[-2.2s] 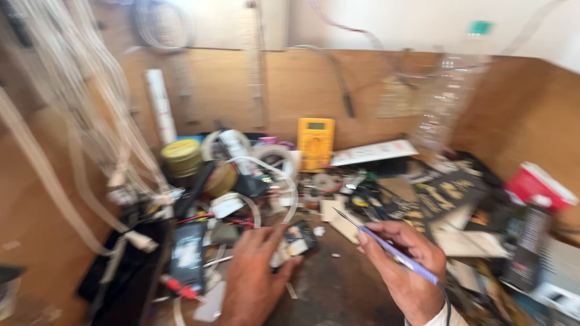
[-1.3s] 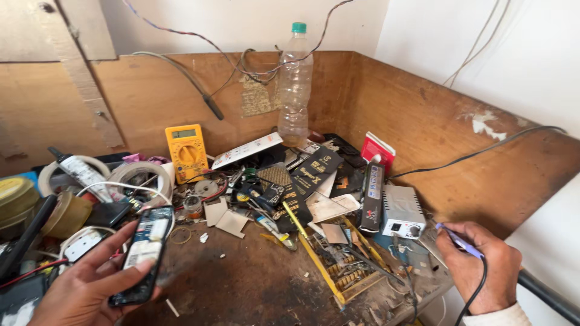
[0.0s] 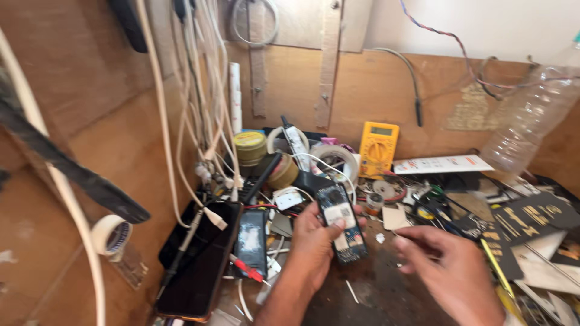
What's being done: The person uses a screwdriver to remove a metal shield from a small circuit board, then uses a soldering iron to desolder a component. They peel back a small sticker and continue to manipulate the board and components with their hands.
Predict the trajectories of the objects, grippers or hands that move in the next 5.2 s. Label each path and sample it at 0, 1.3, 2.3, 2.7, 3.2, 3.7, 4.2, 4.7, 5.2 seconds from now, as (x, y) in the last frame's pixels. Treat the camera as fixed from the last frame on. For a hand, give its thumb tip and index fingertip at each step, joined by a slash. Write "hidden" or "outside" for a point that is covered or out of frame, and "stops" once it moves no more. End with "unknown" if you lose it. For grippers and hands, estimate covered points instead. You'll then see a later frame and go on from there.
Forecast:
phone circuit board with screen: (341, 223) (370, 203) (376, 179) (392, 187) (425, 191) (436, 187) (443, 187) (450, 187) (459, 186)
black phone front cover with keypad: (341, 225) (370, 204) (376, 181) (391, 188) (425, 193) (436, 189) (443, 189) (450, 188) (459, 187)
metal tweezers: hidden hidden hidden (507, 224) (521, 222) (473, 218) (480, 219) (481, 214) (501, 212)
left hand: (345, 219)/(345, 200) (368, 208)/(370, 191) (384, 190)/(375, 174) (397, 197)/(390, 180) (415, 188)/(423, 183) (419, 183)/(436, 176) (430, 183)/(444, 176) (441, 179)/(446, 171) (454, 182)/(459, 176)
right hand: (403, 241)/(402, 238) (390, 218)/(387, 212) (577, 215)/(570, 207) (523, 241)/(522, 237) (536, 223)/(540, 217) (490, 220)/(476, 220) (473, 220)/(470, 209) (486, 219)/(492, 206) (511, 219)/(516, 210)

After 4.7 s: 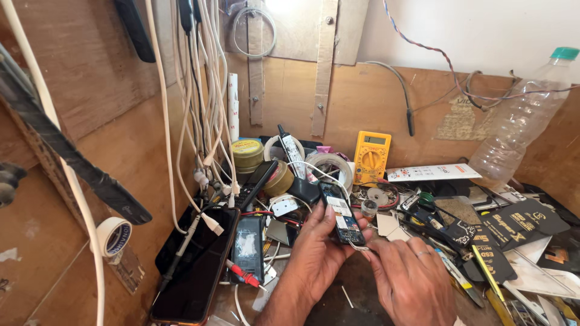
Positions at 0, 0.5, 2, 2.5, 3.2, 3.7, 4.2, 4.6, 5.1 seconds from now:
phone circuit board with screen: (343, 216) (349, 215) (363, 221) (352, 221) (355, 220) (355, 237) (361, 235) (359, 230) (358, 228)
black phone front cover with keypad: (343, 217) (349, 216) (363, 223) (352, 222) (354, 218) (392, 226) (460, 212) (463, 211) (468, 209)
metal tweezers: (362, 248) (390, 246) (392, 243) (396, 244) (372, 241) (427, 231) (494, 211) (450, 236) (376, 282)
left hand: (331, 207)/(341, 198) (342, 211)/(352, 203) (352, 222)/(358, 198) (345, 209)/(354, 205) (339, 205)/(367, 215) (339, 218)/(360, 221) (345, 212)/(371, 217) (342, 212)/(365, 214) (343, 212)/(366, 216)
right hand: (368, 254)/(372, 240) (398, 253)/(405, 243) (399, 248)/(403, 244) (375, 246)/(393, 243) (363, 241)/(371, 231) (417, 227)/(420, 229) (483, 213)/(492, 216) (435, 230)/(437, 224) (380, 275)/(368, 251)

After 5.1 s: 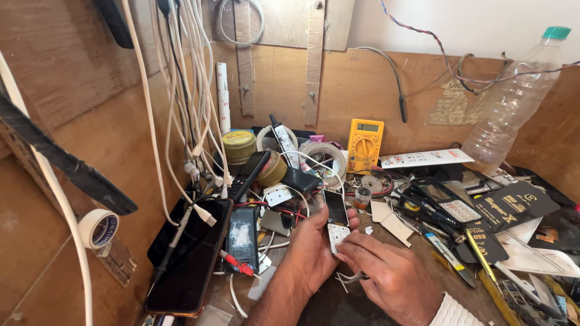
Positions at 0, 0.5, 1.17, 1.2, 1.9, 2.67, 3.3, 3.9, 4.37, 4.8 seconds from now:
phone circuit board with screen: (337, 222) (333, 222) (335, 224) (335, 223) (337, 221) (344, 222) (348, 223) stops
metal tweezers: (352, 278) (337, 285) (348, 262) (349, 263) (364, 265) (369, 238) (376, 230) (370, 238) (384, 228) (394, 216)
white keypad dome sticker: (338, 237) (334, 235) (335, 234) (336, 233) (339, 232) (346, 231) (351, 232) (347, 230) (355, 226) (360, 220)
left hand: (322, 206)/(345, 209) (319, 205)/(340, 208) (321, 205)/(344, 211) (322, 205)/(344, 210) (324, 204)/(344, 208) (333, 201)/(349, 201) (336, 203)/(352, 204) stops
right hand: (357, 270)/(344, 247) (347, 271)/(337, 247) (348, 256)/(347, 237) (348, 255)/(347, 236) (348, 253)/(346, 240) (362, 238)/(357, 216) (361, 230)/(362, 223) (370, 242)/(360, 222) (371, 225)/(365, 218) (371, 220)/(371, 219)

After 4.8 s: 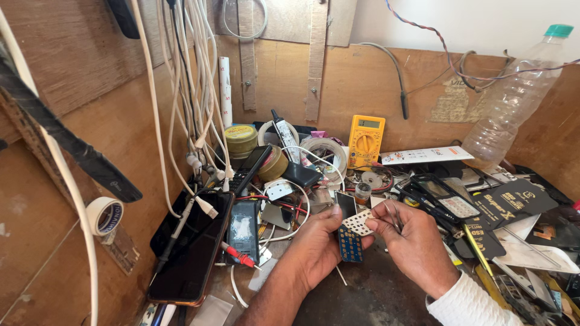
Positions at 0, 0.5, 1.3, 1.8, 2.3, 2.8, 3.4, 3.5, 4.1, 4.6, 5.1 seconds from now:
phone circuit board with screen: (349, 227) (350, 225) (347, 220) (340, 220) (336, 221) (330, 210) (332, 221) (332, 222) (318, 218) stops
metal tweezers: (395, 220) (410, 221) (382, 233) (358, 250) (430, 210) (418, 228) (400, 236) stops
white keypad dome sticker: (360, 223) (379, 208) (348, 200) (341, 197) (338, 200) (329, 203) hidden hidden hidden hidden hidden
left hand: (337, 205)/(355, 210) (336, 205)/(356, 206) (330, 202)/(350, 201) (328, 194)/(351, 195) (333, 198)/(350, 198) (331, 199)/(334, 192) (334, 211)/(334, 204) (333, 212)/(333, 204) (320, 207)/(319, 201) (318, 205)/(321, 197) (321, 203)/(324, 194)
right hand: (371, 223)/(372, 223) (388, 206)/(390, 200) (364, 218)/(363, 191) (342, 239)/(346, 190) (405, 203)/(409, 198) (418, 232)/(418, 222) (474, 217)/(479, 214) (493, 226)/(502, 229) (533, 235)/(538, 235) (480, 230)/(482, 227) (435, 226)/(444, 224)

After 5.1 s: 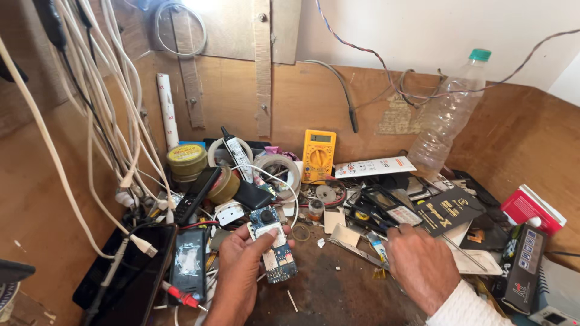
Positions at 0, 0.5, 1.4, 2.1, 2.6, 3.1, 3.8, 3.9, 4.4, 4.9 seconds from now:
phone circuit board with screen: (273, 245) (274, 246) (291, 199) (320, 203) (317, 203) (311, 201) (298, 199) (297, 200) (288, 193) (290, 193)
blue-handled screwdriver: hidden hidden (390, 201) (346, 195) (337, 201) (360, 202) (383, 230) (381, 234) (343, 246) (342, 248)
left hand: (274, 231)/(278, 221) (278, 231)/(284, 222) (316, 212)/(300, 201) (322, 215)/(314, 196) (318, 217)/(311, 198) (318, 213)/(307, 192) (286, 172)/(309, 181) (281, 173)/(306, 181) (269, 168)/(295, 173) (269, 167)/(297, 173)
right hand: (386, 245)/(395, 241) (392, 246)/(407, 234) (396, 204)/(403, 195) (345, 201)/(343, 192) (340, 206)/(337, 198) (362, 202)/(361, 202) (398, 239)/(383, 230) (385, 243)/(380, 235) (353, 252)/(350, 243) (352, 252)/(348, 243)

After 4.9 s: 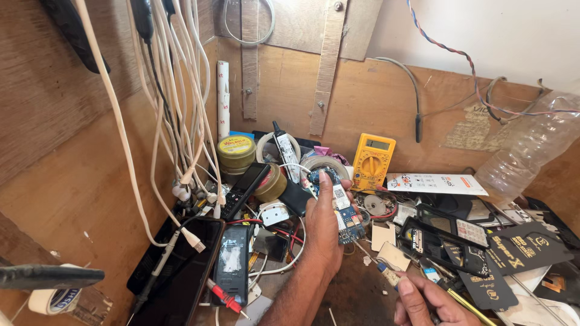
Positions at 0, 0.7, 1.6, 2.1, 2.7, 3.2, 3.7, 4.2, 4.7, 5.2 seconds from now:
phone circuit board with screen: (341, 206) (342, 206) (342, 206) (341, 206) (341, 205) (341, 207) (340, 208) (342, 211) (352, 228) (326, 258)
blue-handled screwdriver: (390, 274) (393, 275) (395, 281) (393, 280) (392, 281) (389, 285) (404, 294) (468, 282) (516, 277) (489, 259)
left hand: (321, 175)/(350, 185) (321, 175)/(351, 183) (321, 174)/(349, 184) (321, 174)/(349, 184) (319, 174)/(348, 184) (319, 175)/(349, 184) (318, 176)/(349, 185) (339, 183)/(351, 185) (357, 209)/(347, 206) (319, 254)/(310, 238)
right hand: (402, 282)/(397, 269) (407, 283)/(402, 273) (395, 292)/(403, 275) (394, 294)/(397, 275) (394, 297)/(399, 278) (391, 300)/(393, 274) (409, 306)/(414, 289) (473, 299)/(483, 284) (514, 279)/(523, 272) (486, 263)/(498, 258)

